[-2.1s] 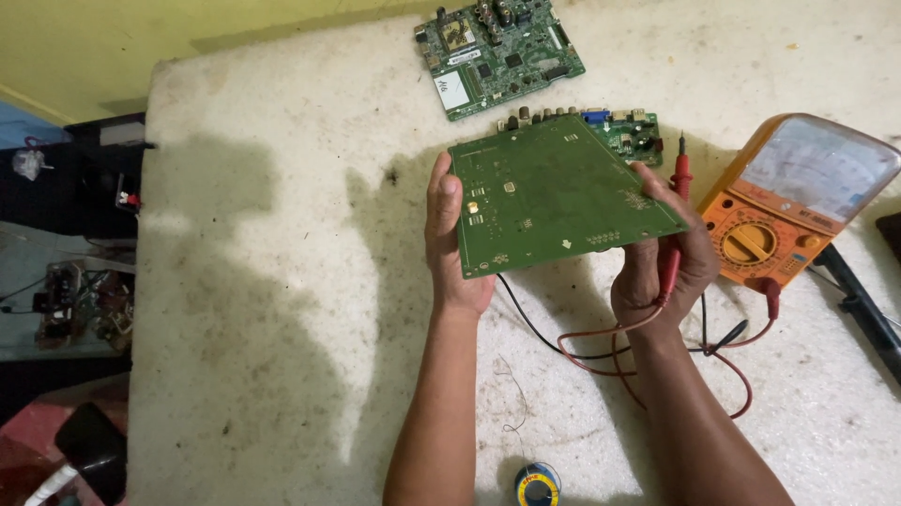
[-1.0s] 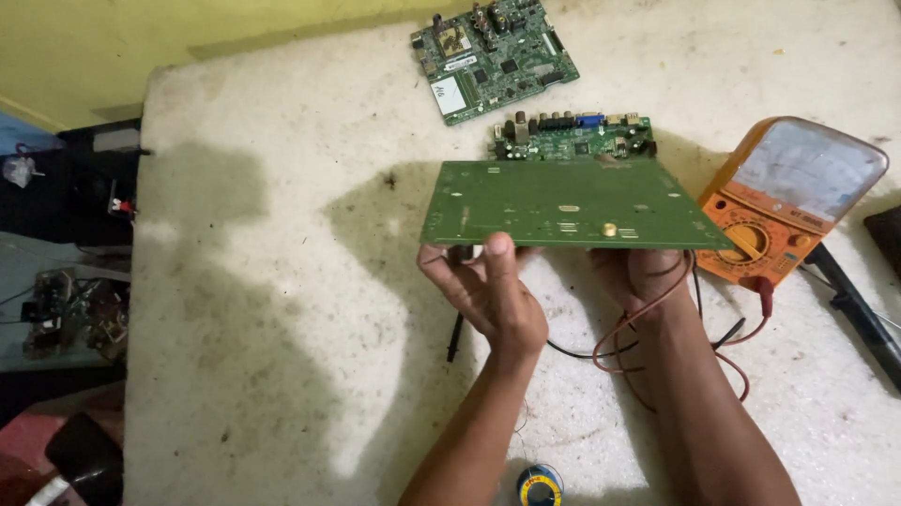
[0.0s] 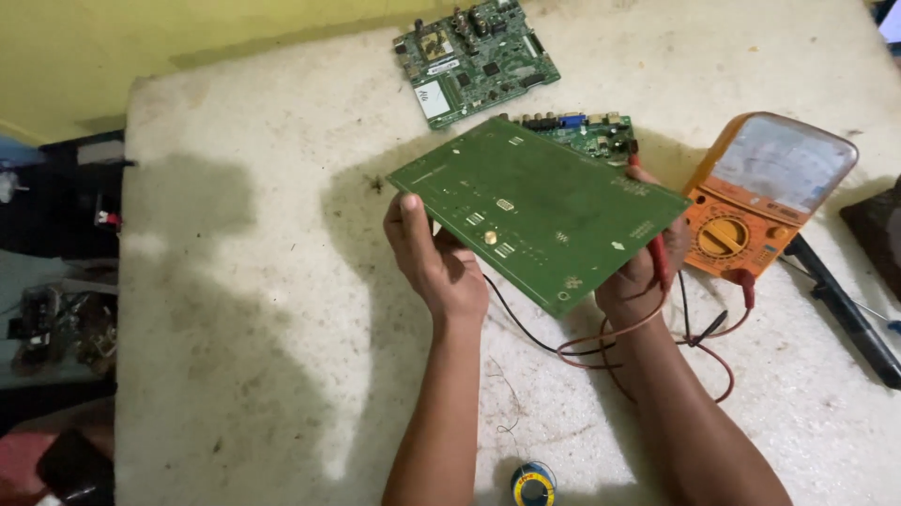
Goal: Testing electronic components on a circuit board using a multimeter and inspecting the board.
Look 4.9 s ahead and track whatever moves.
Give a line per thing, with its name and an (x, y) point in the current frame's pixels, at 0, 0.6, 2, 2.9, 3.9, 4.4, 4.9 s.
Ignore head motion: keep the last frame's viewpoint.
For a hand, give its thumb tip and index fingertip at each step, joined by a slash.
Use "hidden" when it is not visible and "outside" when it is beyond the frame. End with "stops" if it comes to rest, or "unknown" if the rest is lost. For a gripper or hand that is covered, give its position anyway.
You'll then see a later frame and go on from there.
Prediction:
large green circuit board: (538, 208) (525, 216) (457, 218) (443, 215) (503, 108) (510, 120) (504, 127)
red multimeter probe: (652, 225) (655, 269) (643, 267) (651, 264) (616, 225) (609, 223) (605, 227)
left hand: (411, 205)/(414, 206) (439, 200)/(429, 176) (408, 277)/(407, 268) (466, 223)/(463, 220) (470, 193)/(452, 172) (472, 194)/(463, 178) (474, 203)/(461, 183)
right hand: (618, 221)/(630, 186) (621, 249)/(641, 209) (562, 257)/(607, 241) (598, 265)/(612, 252) (576, 205)/(580, 180) (560, 208)/(575, 175) (555, 213)/(571, 178)

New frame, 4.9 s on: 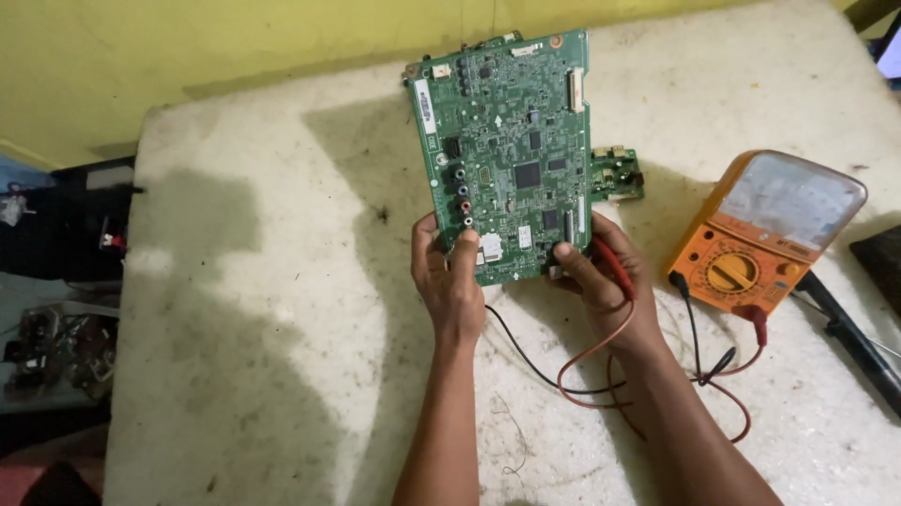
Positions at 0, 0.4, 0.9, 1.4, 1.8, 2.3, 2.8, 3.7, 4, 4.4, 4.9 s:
left hand: (477, 236)/(464, 215) (475, 237)/(465, 217) (473, 237)/(463, 219) (471, 239)/(459, 219) (473, 239)/(463, 219) (471, 244)/(461, 222) (460, 254)/(459, 223) (451, 251)/(457, 217) (454, 254)/(459, 220) (451, 255)/(457, 222) (459, 254)/(463, 224)

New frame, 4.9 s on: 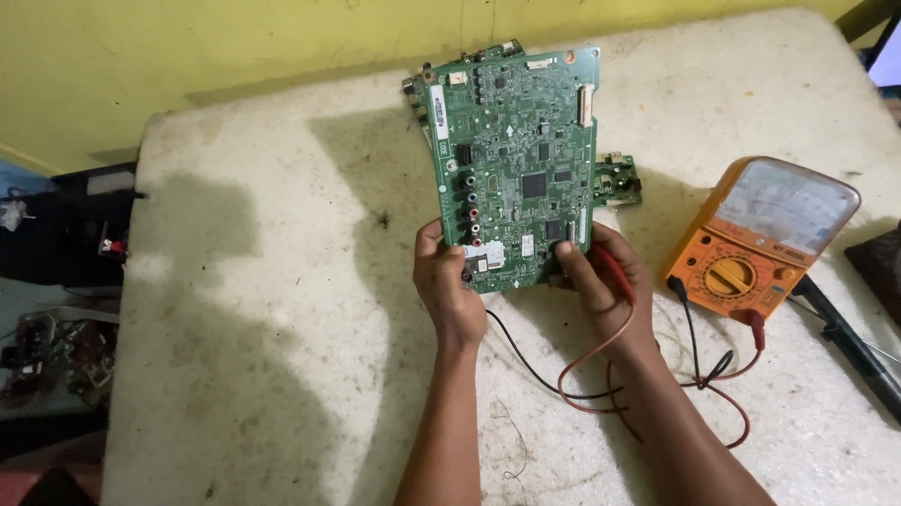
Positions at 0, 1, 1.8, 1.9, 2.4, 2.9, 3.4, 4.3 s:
large green circuit board: (514, 171) (513, 172) (514, 173) (514, 173) (506, 199) (536, 339) (522, 332) (522, 332)
red multimeter probe: (611, 267) (608, 277) (609, 276) (608, 276) (630, 295) (666, 413) (623, 396) (662, 420)
black multimeter probe: hidden hidden hidden hidden hidden hidden outside (473, 459)
left hand: (459, 256)/(463, 227) (460, 255)/(463, 232) (460, 256)/(463, 230) (458, 255)/(460, 231) (460, 278)/(462, 252) (452, 456)/(467, 435) outside (486, 435)/(485, 414)
right hand: (561, 247)/(569, 223) (578, 240)/(572, 219) (561, 248)/(571, 222) (565, 251)/(574, 226) (576, 265)/(574, 257) (613, 393)/(612, 377) (602, 387)/(627, 345) (634, 396)/(634, 398)

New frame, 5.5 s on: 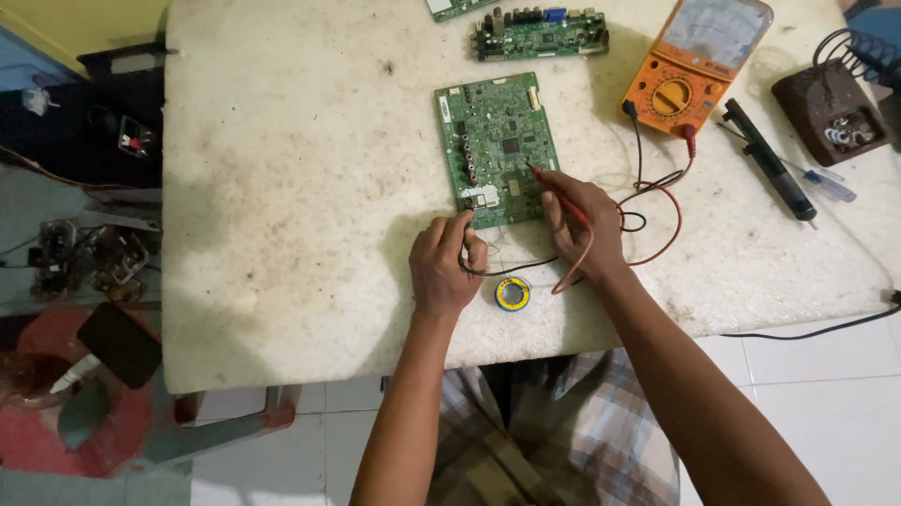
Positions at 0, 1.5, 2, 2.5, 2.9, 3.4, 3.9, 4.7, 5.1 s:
red multimeter probe: (560, 197) (542, 200) stops

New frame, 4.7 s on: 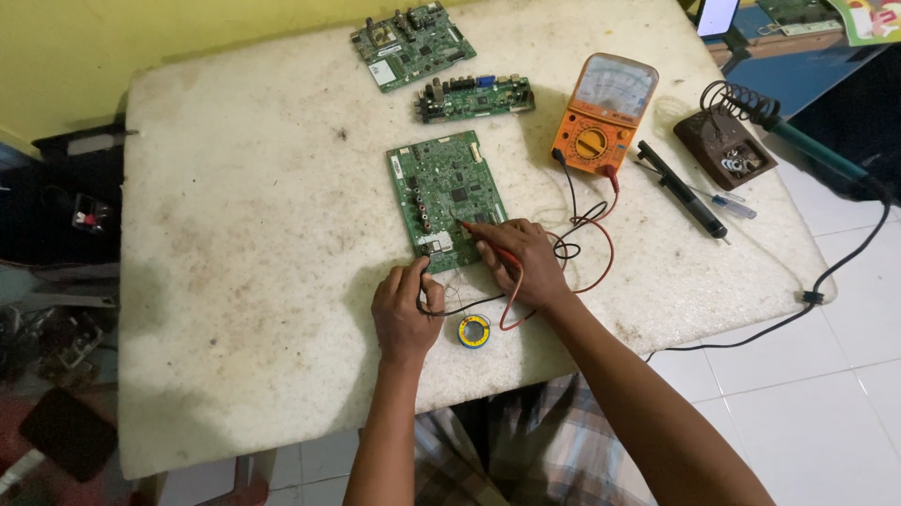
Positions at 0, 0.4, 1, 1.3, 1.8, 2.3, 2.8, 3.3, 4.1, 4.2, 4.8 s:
red multimeter probe: (491, 246) (491, 246) (490, 245) (490, 245) (490, 245) (490, 245) (491, 244) (492, 246) (491, 246) (490, 246) (506, 233)
right hand: (478, 247)/(467, 229) (478, 248)/(467, 228) (478, 246)/(467, 228) (479, 248)/(466, 228) (478, 247)/(467, 228) (479, 247)/(468, 229) (479, 247)/(468, 228) (479, 246)/(468, 228) (480, 248)/(468, 230) (479, 247)/(470, 230) (491, 232)/(488, 215)

